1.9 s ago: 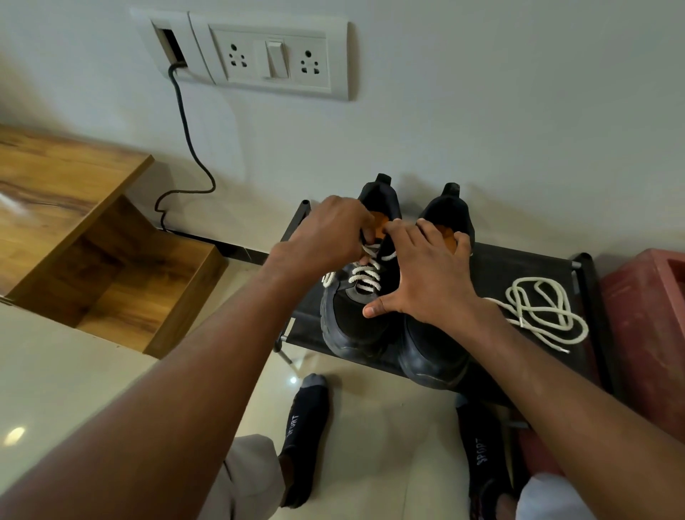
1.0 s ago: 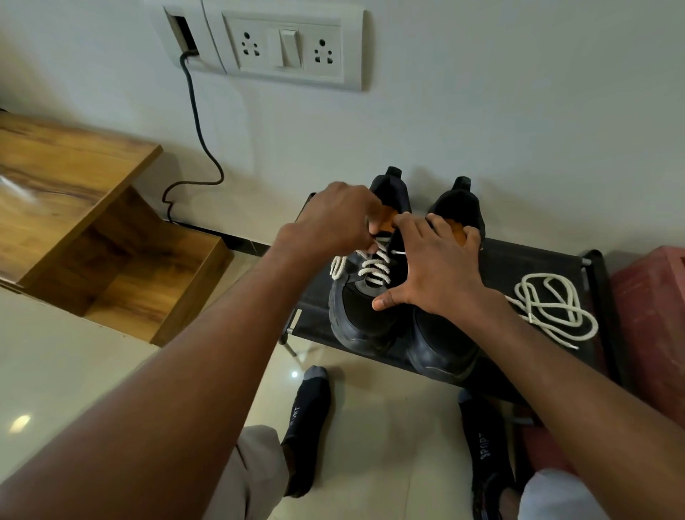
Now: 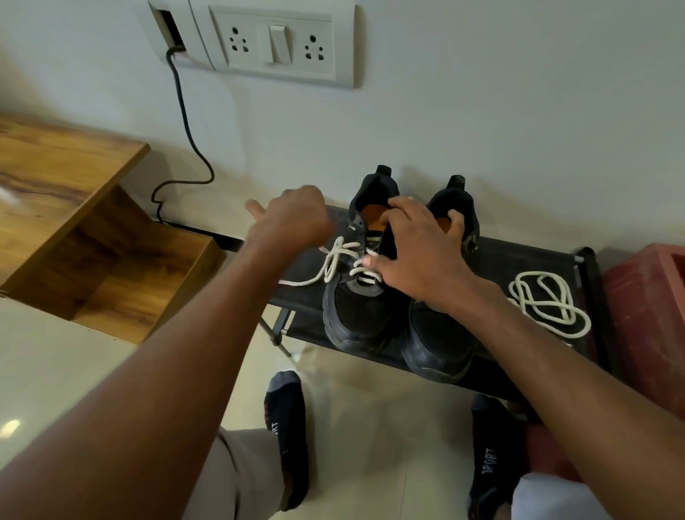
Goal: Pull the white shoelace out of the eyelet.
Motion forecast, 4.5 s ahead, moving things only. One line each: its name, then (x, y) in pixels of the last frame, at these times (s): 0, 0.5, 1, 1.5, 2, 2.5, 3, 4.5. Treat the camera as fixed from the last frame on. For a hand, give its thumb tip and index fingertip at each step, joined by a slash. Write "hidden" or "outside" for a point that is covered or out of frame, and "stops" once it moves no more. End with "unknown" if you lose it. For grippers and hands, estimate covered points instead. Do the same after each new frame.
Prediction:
white shoelace: (345, 257) (362, 268) (357, 264) (368, 266) (368, 263) (360, 268) (369, 262) (372, 266)
left hand: (311, 229)/(313, 222) (365, 300)/(363, 216) (362, 298)/(356, 223) (365, 298)/(357, 220) (363, 299)/(356, 222) (363, 299)/(355, 223) (360, 295)/(358, 221) (361, 290)/(357, 221)
right hand: (364, 256)/(377, 222) (367, 247)/(365, 245) (364, 250)/(360, 248) (383, 237)/(380, 227) (409, 221)/(402, 226) (362, 242)/(358, 242) (394, 237)/(396, 216) (440, 189)/(422, 196)

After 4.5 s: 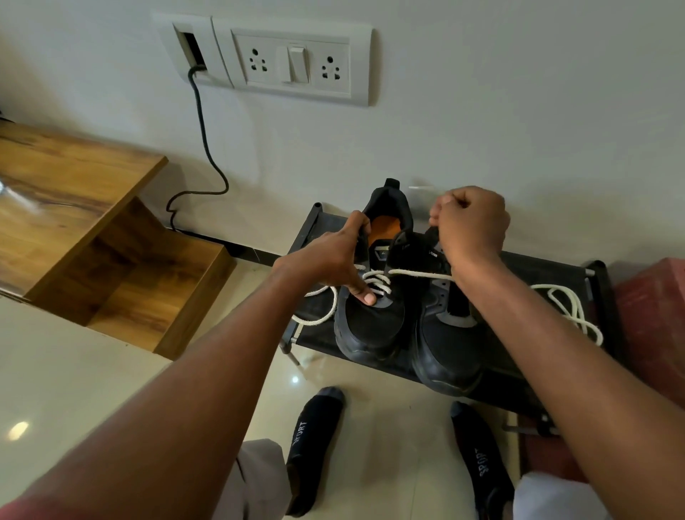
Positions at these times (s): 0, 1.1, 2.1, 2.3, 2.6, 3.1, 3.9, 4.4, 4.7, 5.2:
left hand: (372, 303)/(368, 234) (387, 278)/(380, 276) (381, 231)/(376, 240) (390, 254)/(373, 254) (391, 260)/(385, 249) (383, 189)/(380, 209) (385, 188)/(387, 211) (387, 281)/(385, 237) (368, 235)/(375, 231) (385, 206)/(376, 221)
right hand: (450, 203)/(433, 210) (373, 330)/(392, 236) (376, 331)/(396, 236) (375, 332)/(391, 239) (377, 331)/(397, 236) (379, 331)/(396, 239) stops

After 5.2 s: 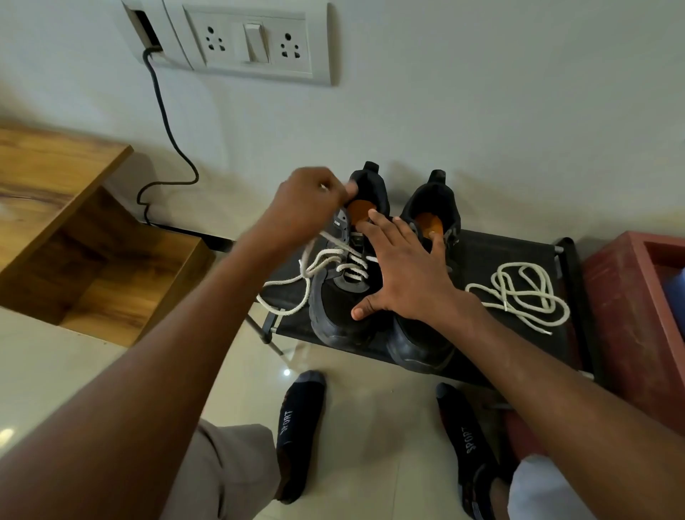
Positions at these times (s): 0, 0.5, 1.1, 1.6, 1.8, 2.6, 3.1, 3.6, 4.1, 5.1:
white shoelace: (342, 258) (342, 261) (328, 260) (350, 264) (343, 268) (341, 262) (358, 259) (373, 245) (342, 264) (359, 269)
left hand: (350, 187)/(343, 202) (308, 162)/(314, 163) (322, 275)/(321, 211) (340, 299)/(341, 214) (339, 299)/(343, 214) (337, 298)/(339, 218) (338, 299)/(340, 213) (338, 298)/(341, 213) (340, 301)/(340, 214) (349, 257)/(348, 263)
right hand: (349, 313)/(360, 220) (349, 314)/(365, 220) (343, 255)/(350, 245) (386, 235)/(384, 223) (351, 256)/(350, 250) (347, 253)/(343, 252) (375, 187)/(362, 211) (401, 171)/(397, 166) (342, 244)/(341, 242) (356, 285)/(385, 295)

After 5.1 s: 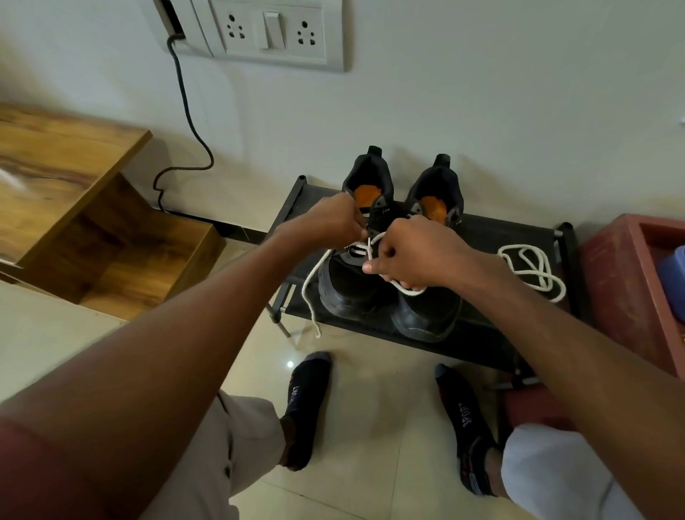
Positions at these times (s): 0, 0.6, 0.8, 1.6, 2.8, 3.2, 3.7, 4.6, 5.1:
white shoelace: (368, 246) (362, 248) (361, 245) (367, 250) (354, 235) (353, 242) (346, 238) (335, 248) (317, 272)
left hand: (358, 235)/(357, 241) (356, 234)/(349, 235) (353, 226)/(350, 231) (365, 244)/(360, 236) (360, 174)/(349, 174) (362, 200)/(354, 199) (366, 211)/(349, 203) (319, 196)/(311, 191) (347, 283)/(370, 194)
right hand: (365, 258)/(392, 268) (351, 286)/(369, 205) (351, 286)/(373, 204) (353, 288)/(374, 200) (354, 290)/(375, 203) (354, 290)/(374, 203) (354, 290)/(375, 204) (358, 289)/(383, 202) (350, 243)/(363, 231)

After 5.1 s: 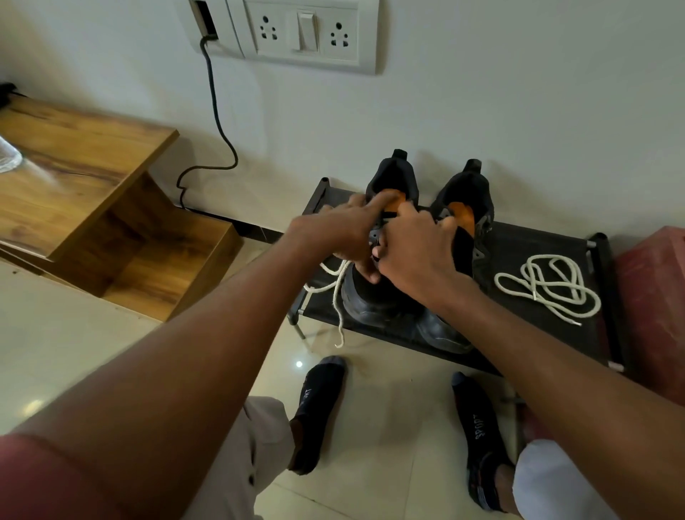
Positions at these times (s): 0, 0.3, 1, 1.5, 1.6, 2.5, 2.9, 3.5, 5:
white shoelace: (340, 277) (377, 249) (389, 246) (339, 276) (339, 276) (340, 274) (386, 240) (383, 233) (403, 254)
left hand: (371, 289)/(397, 198) (370, 289)/(384, 206) (372, 286)/(380, 191) (371, 287)/(379, 192) (371, 287)/(379, 192) (370, 286)/(380, 194) (371, 286)/(378, 189) (371, 285)/(379, 191) (374, 278)/(377, 185)
right hand: (375, 247)/(388, 236) (396, 238)/(396, 245) (423, 227)/(418, 237) (379, 236)/(388, 225) (377, 239)/(387, 228) (382, 240)/(378, 240) (415, 218)/(427, 178) (434, 178)/(423, 177) (404, 209)/(424, 204)

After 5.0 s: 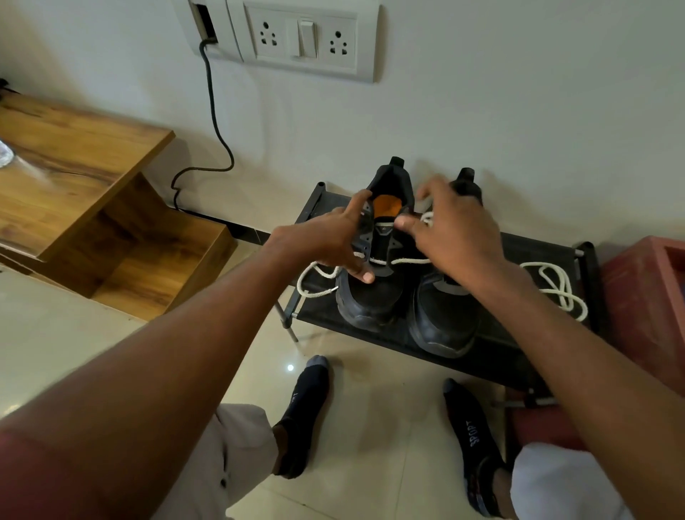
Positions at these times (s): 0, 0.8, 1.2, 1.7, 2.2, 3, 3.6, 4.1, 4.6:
white shoelace: (396, 259) (405, 242) (513, 106) (401, 261) (487, 150) (406, 277) (405, 276) (408, 280) (408, 285)
left hand: (368, 282)/(372, 191) (371, 306)/(382, 199) (374, 306)/(381, 200) (379, 307)/(385, 201) (377, 303)/(384, 201) (377, 302)/(382, 224) (368, 280)/(382, 243) (365, 254)/(355, 255) (357, 252)/(353, 258)
right hand: (398, 216)/(417, 211) (399, 252)/(419, 248) (551, 21)/(530, 29) (396, 264)/(408, 263) (507, 56)/(492, 77) (399, 255)/(403, 257) (405, 258)/(406, 258) (391, 262)/(401, 262) (399, 259)/(403, 256)

